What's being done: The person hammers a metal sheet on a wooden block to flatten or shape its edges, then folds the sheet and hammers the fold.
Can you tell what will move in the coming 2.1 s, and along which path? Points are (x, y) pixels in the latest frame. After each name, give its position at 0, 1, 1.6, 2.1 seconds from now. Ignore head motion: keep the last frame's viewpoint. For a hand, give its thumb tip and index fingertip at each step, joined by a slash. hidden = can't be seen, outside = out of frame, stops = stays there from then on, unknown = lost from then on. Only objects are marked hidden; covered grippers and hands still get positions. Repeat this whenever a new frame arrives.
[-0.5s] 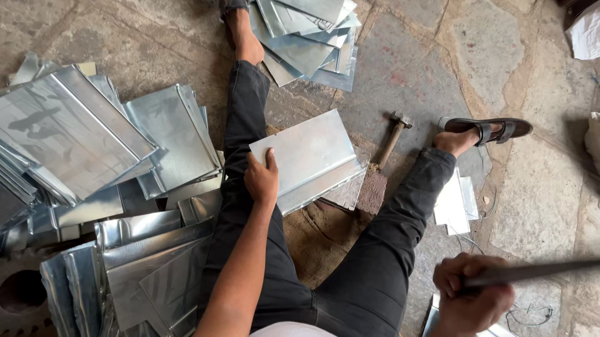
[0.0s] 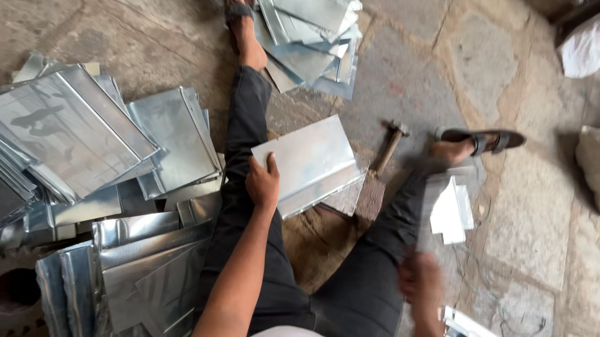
long dark metal striking bar: (429, 217) (529, 312) (540, 301) (426, 204)
left hand: (272, 157)/(259, 162) (271, 157)/(262, 164) (278, 151)/(269, 156) (277, 150)/(269, 152)
right hand: (427, 258)/(409, 263) (467, 299)/(444, 279) (512, 305)/(475, 284) (418, 247)/(406, 255)

